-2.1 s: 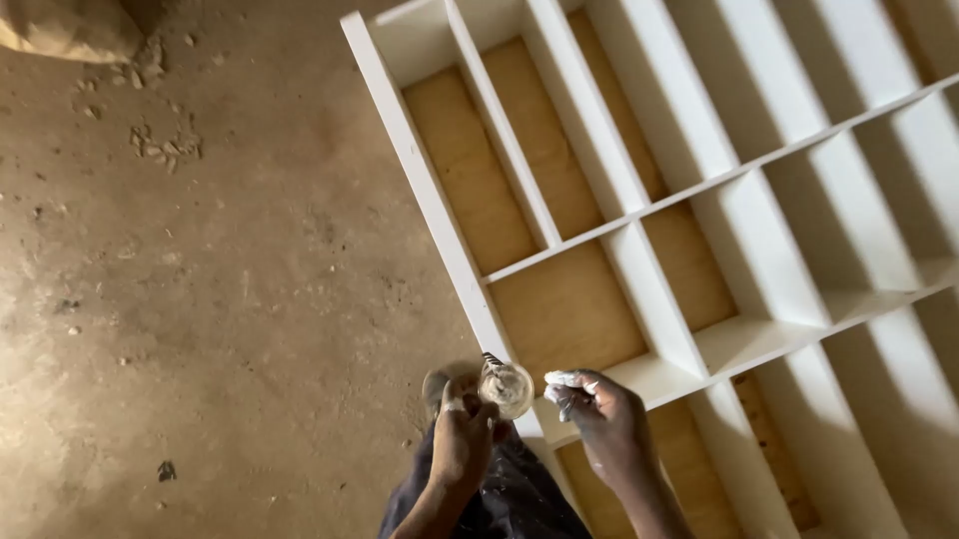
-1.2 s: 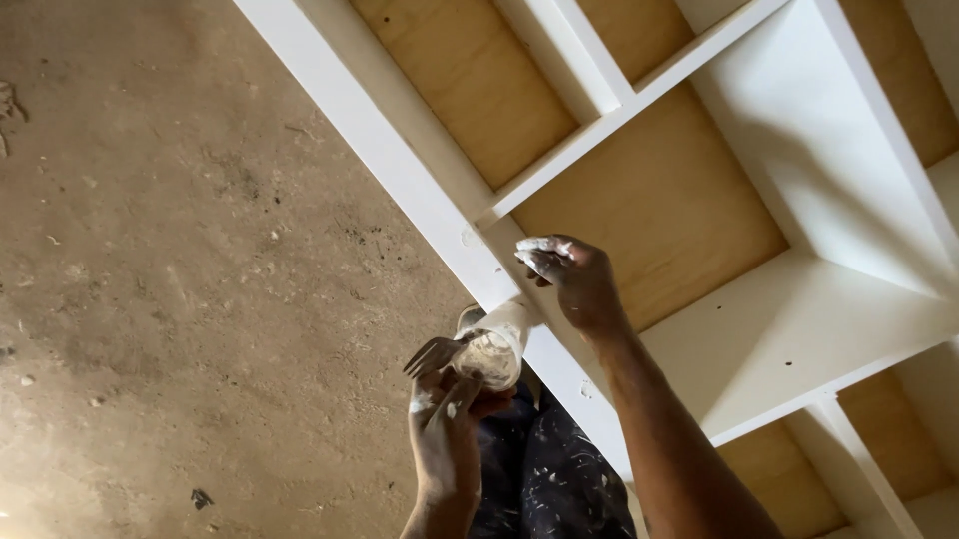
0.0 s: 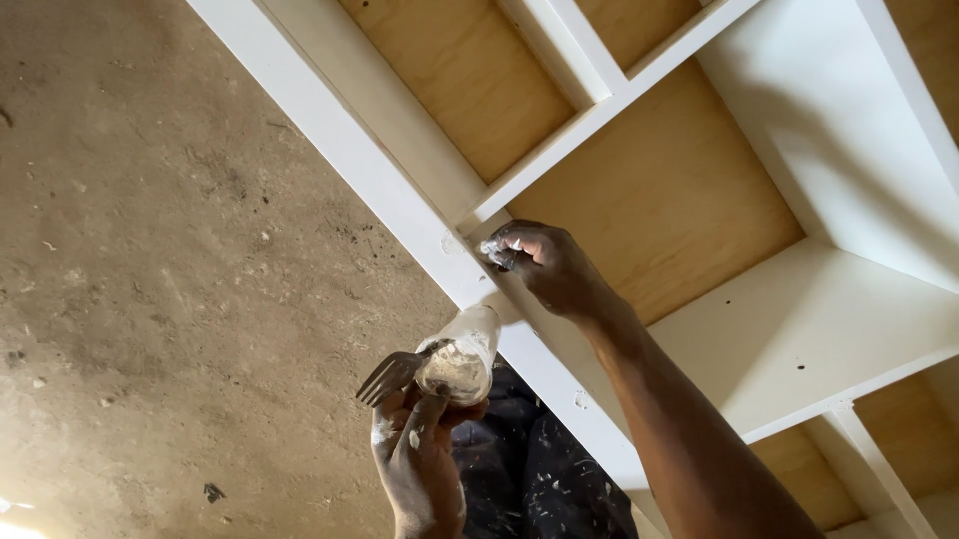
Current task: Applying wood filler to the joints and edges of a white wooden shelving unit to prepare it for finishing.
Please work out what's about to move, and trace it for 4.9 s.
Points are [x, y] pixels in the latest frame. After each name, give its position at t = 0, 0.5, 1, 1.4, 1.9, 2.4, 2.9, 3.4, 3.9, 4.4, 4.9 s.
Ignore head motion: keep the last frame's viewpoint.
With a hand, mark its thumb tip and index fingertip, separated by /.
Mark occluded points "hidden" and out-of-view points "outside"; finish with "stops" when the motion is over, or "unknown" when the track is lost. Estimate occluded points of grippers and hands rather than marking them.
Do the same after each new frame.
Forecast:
clear plastic cup of filler: [457, 364] [461, 367] [463, 381] [468, 392] [483, 396] [490, 393] [497, 391] [512, 415] [520, 466] [531, 467] [562, 472]
metal fork: [397, 373] [401, 371] [408, 383] [414, 393] [432, 394] [439, 388] [446, 387] [457, 410] [470, 455] [487, 456] [514, 465]
lump of white filler putty: [490, 249] [520, 275] [514, 274] [519, 291] [555, 346] [547, 320] [563, 353] [601, 393] [591, 357] [581, 360] [623, 416]
left hand: [438, 397]/[431, 382] [440, 397]/[436, 395] [447, 415]/[435, 384] [449, 421]/[442, 402] [462, 427]/[456, 401] [469, 418]/[459, 389] [478, 422]/[474, 403] [494, 452]/[481, 414] [496, 500]/[489, 451] [514, 506]/[500, 446] [547, 508]/[535, 468]
right hand: [502, 255]/[485, 259] [523, 277]/[513, 278] [513, 282]/[510, 285] [525, 297]/[515, 297] [561, 354]/[550, 340] [553, 328]/[549, 335] [568, 355]/[553, 347] [601, 402]/[593, 395] [588, 364]/[584, 352] [585, 371]/[574, 360] [624, 423]/[610, 412]

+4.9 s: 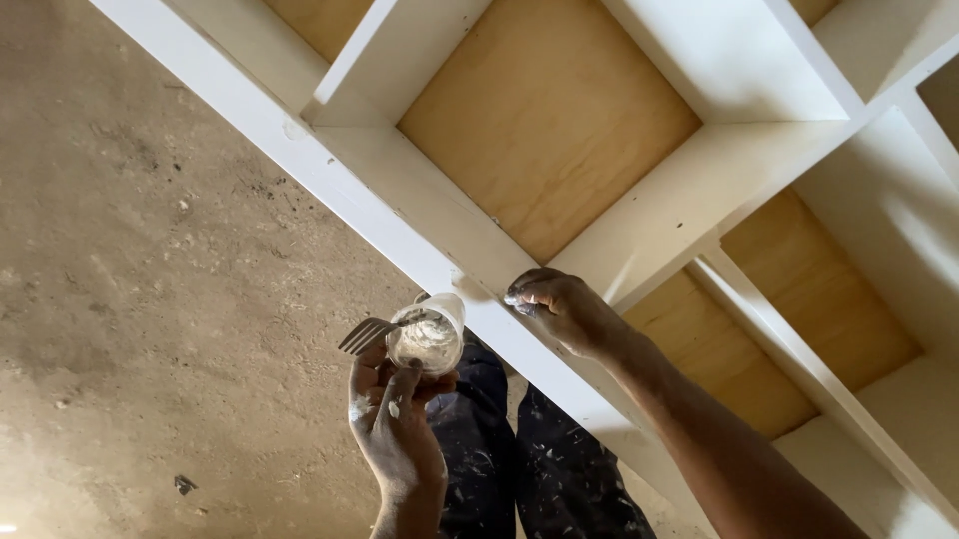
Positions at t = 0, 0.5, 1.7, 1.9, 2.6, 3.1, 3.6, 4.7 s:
clear plastic cup of filler: [429, 335] [448, 350] [463, 359] [455, 363] [419, 386] [390, 399] [407, 390] [224, 481]
metal fork: [376, 331] [397, 345] [415, 350] [408, 353] [378, 380] [355, 392] [389, 372] [258, 463]
lump of white filler putty: [517, 301] [534, 296] [557, 346] [559, 351] [510, 322] [534, 339] [472, 358] hidden
left hand: [411, 367]/[403, 337] [432, 382]/[425, 349] [443, 390]/[434, 355] [437, 397]/[430, 362] [398, 417]/[392, 395] [373, 434]/[370, 408] [389, 418]/[386, 390] [195, 458]/[194, 456]
right hand: [518, 307]/[506, 300] [538, 301]/[530, 301] [579, 367]/[557, 348] [577, 377]/[560, 363] [543, 344]/[506, 315] [544, 360]/[538, 343] [462, 380]/[468, 362] [240, 518]/[249, 534]

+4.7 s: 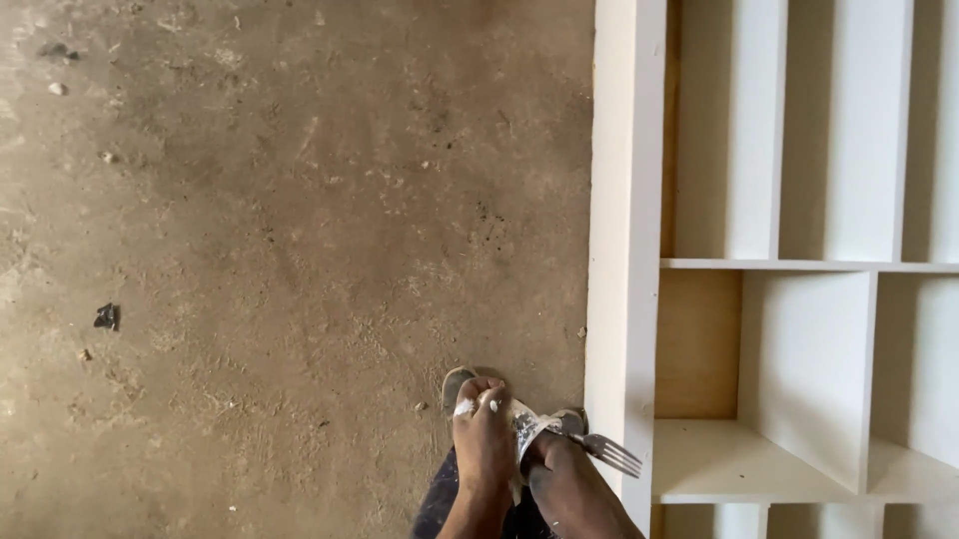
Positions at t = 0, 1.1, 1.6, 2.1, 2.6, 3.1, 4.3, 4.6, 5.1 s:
clear plastic cup of filler: [523, 431] [508, 370] [618, 221] [742, 112] [784, 40] outside outside outside outside
metal fork: [598, 448] [578, 366] [663, 223] [765, 90] [806, 21] outside outside outside outside
lump of white filler putty: hidden hidden hidden [756, 133] [785, 64] outside outside outside outside
left hand: [502, 397]/[501, 395] [488, 332]/[485, 332] [613, 230]/[609, 220] [725, 120]/[717, 120] [774, 43]/[761, 51] outside outside outside outside
right hand: [540, 469]/[523, 482] [530, 408]/[518, 387] [615, 271]/[607, 269] [743, 134]/[751, 140] [778, 62]/[761, 69] outside outside outside outside

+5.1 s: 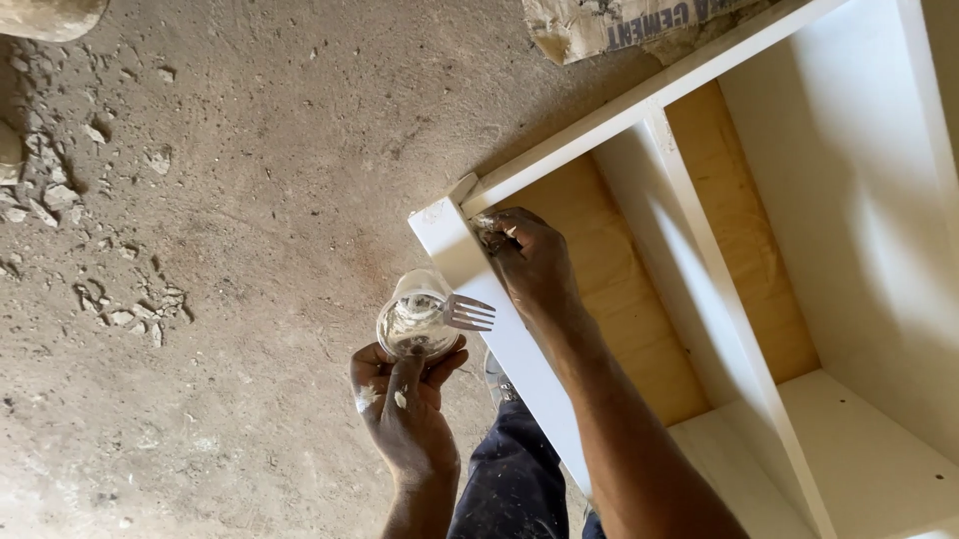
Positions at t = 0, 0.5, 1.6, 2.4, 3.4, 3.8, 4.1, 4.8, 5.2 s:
clear plastic cup of filler: [420, 319] [425, 320] [429, 329] [436, 325] [454, 363] [456, 368] [464, 366] [473, 383] [477, 379]
metal fork: [460, 311] [470, 312] [468, 317] [475, 307] [490, 343] [491, 348] [500, 347] [511, 364] [516, 359]
lump of white filler putty: [485, 226] [494, 250] [506, 251] [531, 330] [528, 295] [521, 304] [555, 361] [538, 343] [561, 388]
left hand: [412, 358]/[402, 356] [419, 362]/[411, 354] [424, 366]/[413, 353] [434, 363]/[417, 358] [451, 402]/[437, 394] [454, 406]/[440, 401] [459, 405]/[446, 397] [471, 424]/[455, 415] [475, 423]/[457, 412]
right hand: [487, 234]/[476, 224] [501, 262]/[488, 251] [505, 260]/[498, 242] [537, 341]/[525, 330] [530, 304]/[519, 289] [526, 315]/[520, 305] [555, 369]/[546, 359] [551, 352]/[532, 336] [569, 401]/[556, 384]

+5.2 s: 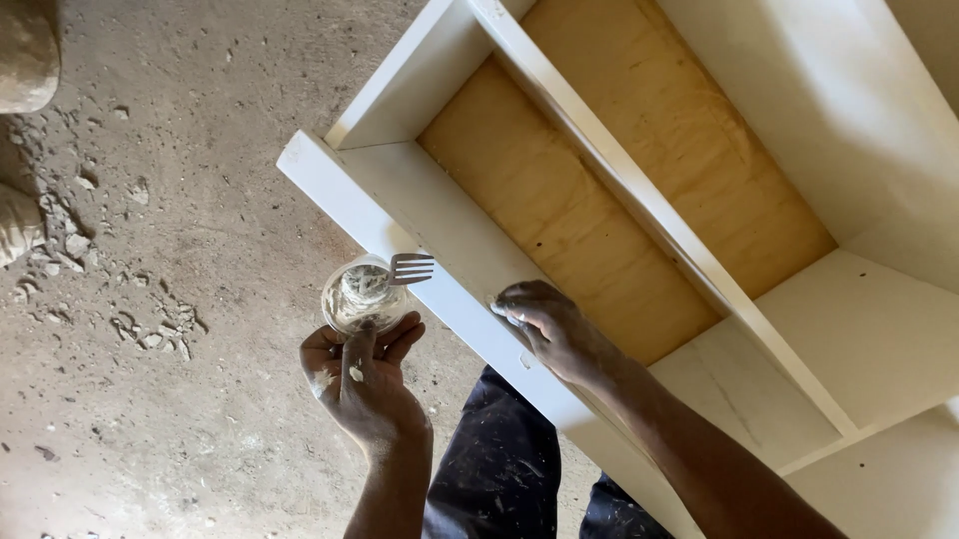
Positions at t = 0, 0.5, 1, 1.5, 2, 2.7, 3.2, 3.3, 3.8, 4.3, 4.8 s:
clear plastic cup of filler: [363, 295] [376, 273] [353, 268] [383, 244] [498, 242] [601, 331] [626, 356] [632, 359] [658, 316] [651, 294] [621, 279]
metal fork: [403, 269] [418, 258] [394, 245] [436, 223] [531, 304] [620, 334] [706, 373] [721, 398] [691, 335] [669, 287] [649, 244]
lump of white filler putty: [499, 307] [509, 285] [473, 277] [517, 277] [547, 205] [627, 290] hidden hidden hidden hidden [639, 278]
left hand: [365, 337]/[349, 330] [374, 314]/[360, 309] [349, 311]/[336, 302] [380, 292]/[364, 279] [475, 281]/[467, 274] [556, 309]/[558, 305] [608, 333]/[591, 327] [620, 339]/[602, 324] [620, 297]/[621, 277] [635, 309]/[635, 291] [607, 288]/[605, 271]
right hand: [511, 319]/[490, 303] [522, 291]/[506, 280] [499, 280]/[478, 275] [515, 289]/[515, 272] [503, 272]/[527, 252] [599, 322]/[607, 322] [659, 395]/[642, 377] [633, 364]/[636, 380] [666, 329]/[657, 329] [650, 306]/[675, 301] [639, 292]/[633, 288]

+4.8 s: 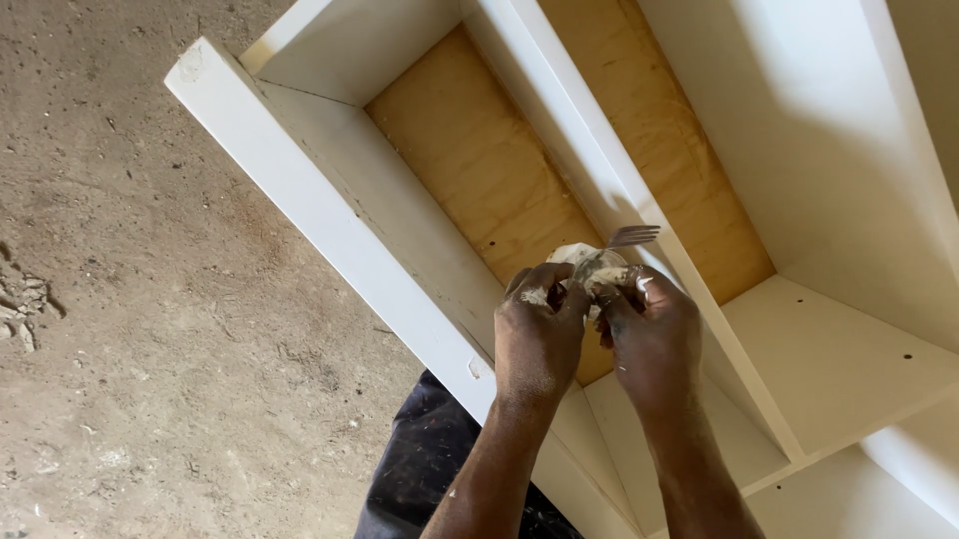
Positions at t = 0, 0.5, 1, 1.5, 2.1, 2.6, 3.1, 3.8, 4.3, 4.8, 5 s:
clear plastic cup of filler: [589, 277] [591, 285] [556, 261] [541, 255] [483, 235] [430, 226] [426, 231] [436, 222] [446, 232] [473, 248] [490, 257]
metal fork: [623, 240] [621, 239] [576, 209] [565, 205] [505, 175] [417, 167] [402, 174] [414, 162] [427, 174] [462, 190] [484, 199]
lump of white filler putty: [608, 279] [609, 281] [586, 267] [570, 257] [553, 258] [480, 302] [461, 310] [518, 367] [481, 341] [534, 410] [566, 449]
left hand: [574, 286]/[571, 268] [569, 293]/[568, 277] [534, 271]/[533, 253] [516, 272]/[518, 254] [455, 257]/[455, 236] [402, 248]/[397, 233] [399, 252]/[391, 239] [408, 248]/[402, 230] [421, 254]/[414, 239] [448, 271]/[442, 254] [461, 280]/[459, 256]
right hand: [607, 294]/[601, 289] [611, 298]/[603, 287] [581, 271]/[579, 266] [565, 268]/[566, 256] [545, 279]/[543, 255] [474, 317]/[475, 300] [471, 319]/[464, 318] [520, 371]/[514, 376] [495, 353]/[490, 350] [553, 421]/[537, 429] [583, 465]/[569, 455]

